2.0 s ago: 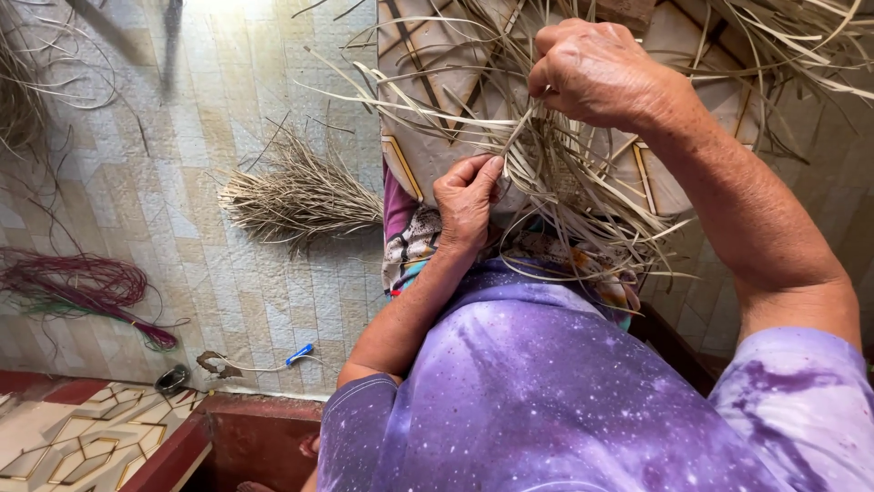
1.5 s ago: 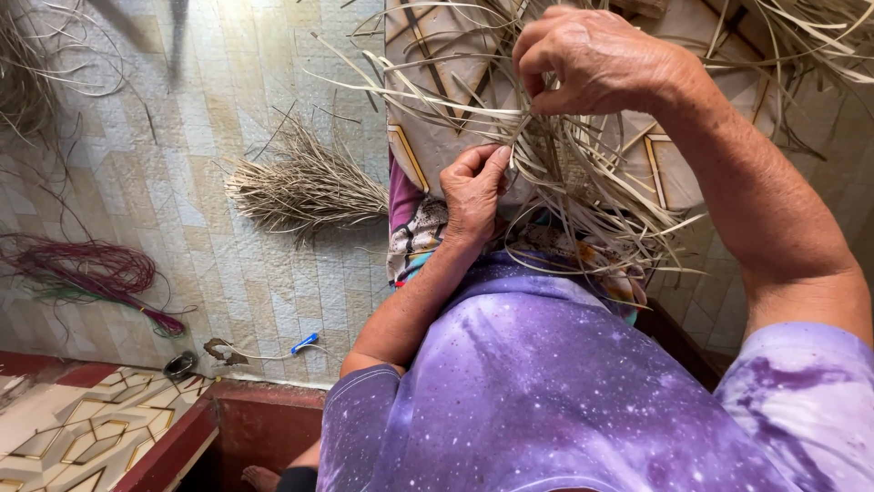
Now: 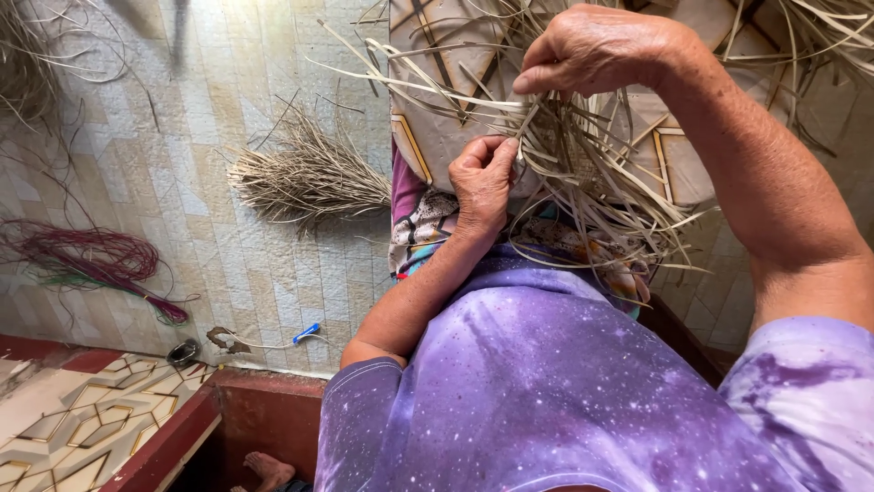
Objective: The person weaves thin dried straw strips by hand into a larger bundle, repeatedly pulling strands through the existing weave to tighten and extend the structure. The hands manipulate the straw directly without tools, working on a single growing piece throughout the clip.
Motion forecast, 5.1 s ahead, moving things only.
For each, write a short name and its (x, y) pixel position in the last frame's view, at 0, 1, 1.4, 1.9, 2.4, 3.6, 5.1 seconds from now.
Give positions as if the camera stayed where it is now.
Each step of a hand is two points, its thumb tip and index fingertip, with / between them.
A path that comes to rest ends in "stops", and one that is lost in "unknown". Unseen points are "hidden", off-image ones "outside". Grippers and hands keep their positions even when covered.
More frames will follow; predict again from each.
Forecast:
left hand: (514, 139)/(513, 149) (519, 146)/(524, 147) (523, 145)/(524, 158) (522, 146)/(523, 160) (523, 153)/(528, 151) (515, 145)/(522, 155) (530, 151)/(530, 162)
right hand: (518, 88)/(537, 96) (542, 110)/(542, 110) (524, 107)/(568, 106) (541, 133)/(540, 118) (542, 128)/(541, 120) (536, 127)/(539, 119) (512, 142)/(529, 137)

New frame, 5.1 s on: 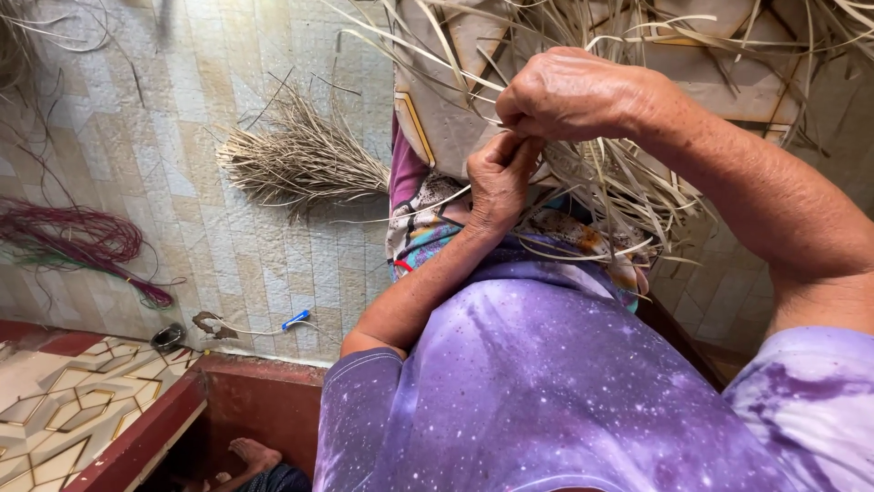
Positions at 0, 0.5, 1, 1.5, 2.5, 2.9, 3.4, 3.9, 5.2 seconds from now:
partly woven straw piece with loose strands: (580, 148) (582, 149) (586, 151) (592, 135) (587, 132) (589, 134) stops
right hand: (522, 127)/(539, 123) (531, 135)/(553, 136) (539, 150)/(530, 142) (571, 38)/(569, 31) (551, 63)/(567, 67) (583, 88)/(604, 80) (591, 100)/(578, 97) (583, 104)/(567, 106) (573, 103)/(564, 112)

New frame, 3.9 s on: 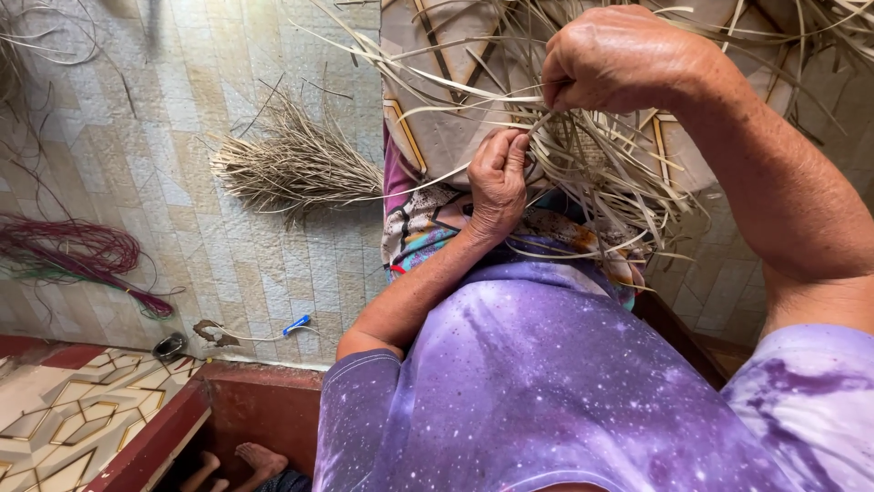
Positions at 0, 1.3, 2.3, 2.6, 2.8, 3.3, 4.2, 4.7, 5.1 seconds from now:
partly woven straw piece with loose strands: (578, 137) (575, 140) (576, 149) (570, 151) (570, 151) (569, 156) (566, 157) (565, 148) (564, 147)
left hand: (521, 137)/(524, 142) (523, 138)/(526, 139) (523, 140)/(527, 144) (522, 143)/(525, 144) (521, 142)/(523, 148) (522, 142)/(527, 148) (514, 137)/(516, 129) (508, 130)/(505, 149) (508, 123)/(509, 142)
right hand: (568, 103)/(552, 105) (559, 102)/(550, 111) (558, 146)/(564, 148) (548, 149)/(551, 148) (545, 149)/(549, 148) (538, 149)/(566, 162) (489, 153)/(480, 151) (502, 127)/(495, 120) (516, 151)/(512, 139)

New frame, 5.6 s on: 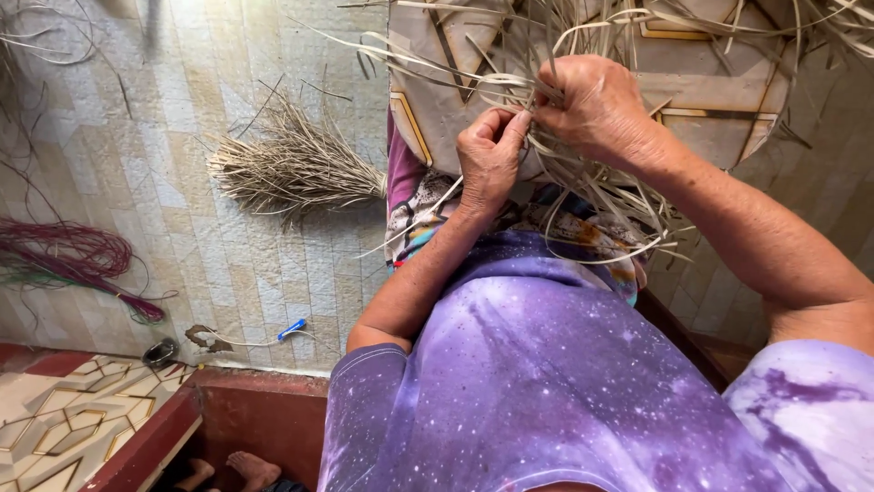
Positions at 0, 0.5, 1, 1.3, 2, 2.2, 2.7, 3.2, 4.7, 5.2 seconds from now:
left hand: (526, 113)/(529, 120) (532, 114)/(533, 126) (525, 113)/(522, 134) (523, 113)/(521, 127) (525, 108)/(517, 138) (521, 115)/(525, 110) (530, 108)/(529, 108) (524, 110)/(525, 113) (517, 110)/(520, 99) (527, 102)/(527, 105)
right hand: (543, 106)/(546, 106) (561, 126)/(551, 138) (546, 133)/(565, 148) (545, 98)/(518, 106) (529, 91)/(518, 96) (525, 120)/(521, 111) (558, 119)/(549, 108) (545, 123)/(552, 128) (515, 109)/(518, 102) (531, 108)/(550, 93)

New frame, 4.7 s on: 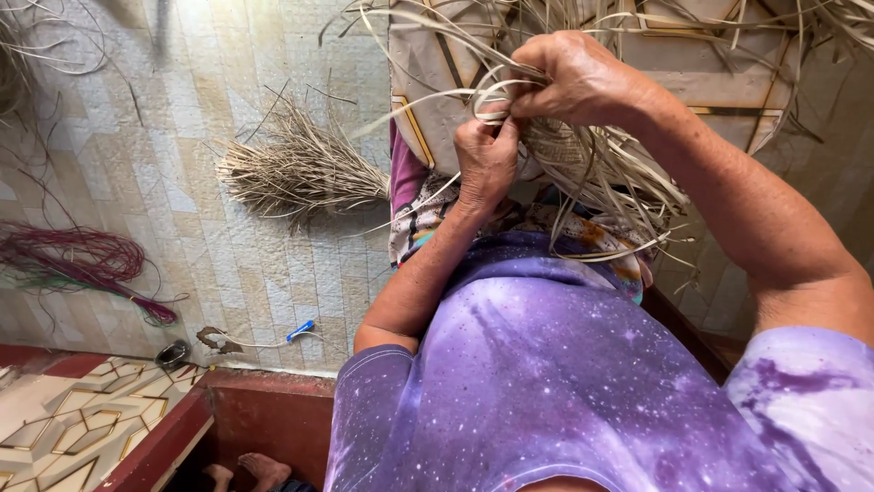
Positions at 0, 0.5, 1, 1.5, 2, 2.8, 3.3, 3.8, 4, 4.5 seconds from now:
partly woven straw piece with loose strands: (565, 139) (571, 144) (569, 136) (571, 142) (573, 141) (573, 142) (578, 136) stops
left hand: (517, 113)/(520, 101) (528, 104)/(527, 107) (524, 107)/(528, 109) (524, 106)/(528, 101) (528, 116)/(526, 102) (524, 101)/(531, 99) (530, 102)/(533, 102) (537, 99)/(535, 104) (531, 101)/(532, 101) (532, 90)/(537, 96)
right hand: (516, 112)/(518, 104) (531, 111)/(549, 95) (541, 105)/(560, 119) (543, 121)/(571, 139) (502, 139)/(480, 121) (536, 120)/(553, 112) (550, 105)/(576, 99) (548, 104)/(562, 121) (546, 90)/(526, 99) (565, 67)/(570, 70)

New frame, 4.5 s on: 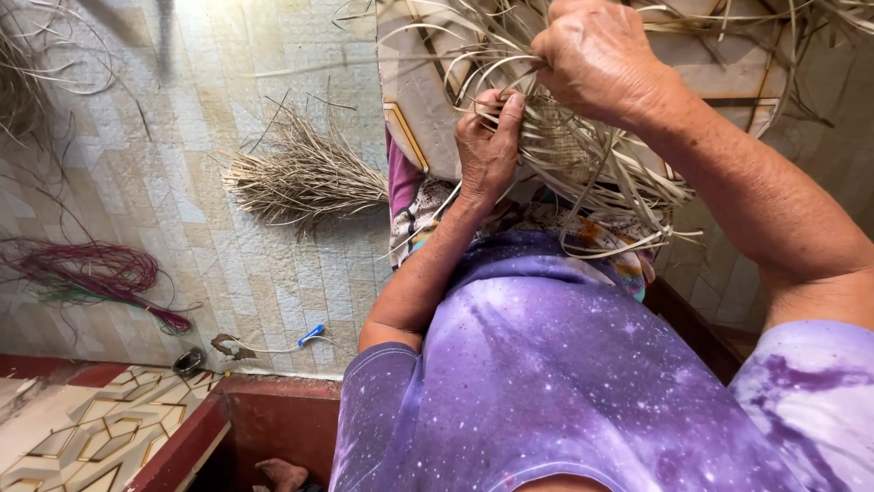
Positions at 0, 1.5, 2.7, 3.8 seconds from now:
left hand: (516, 96)/(522, 101) (531, 99)/(524, 104) (492, 88)/(487, 81) (269, 83)/(199, 130)
right hand: (548, 71)/(554, 74) (578, 106)/(575, 99) (789, 124)/(781, 60) (543, 164)/(553, 144)

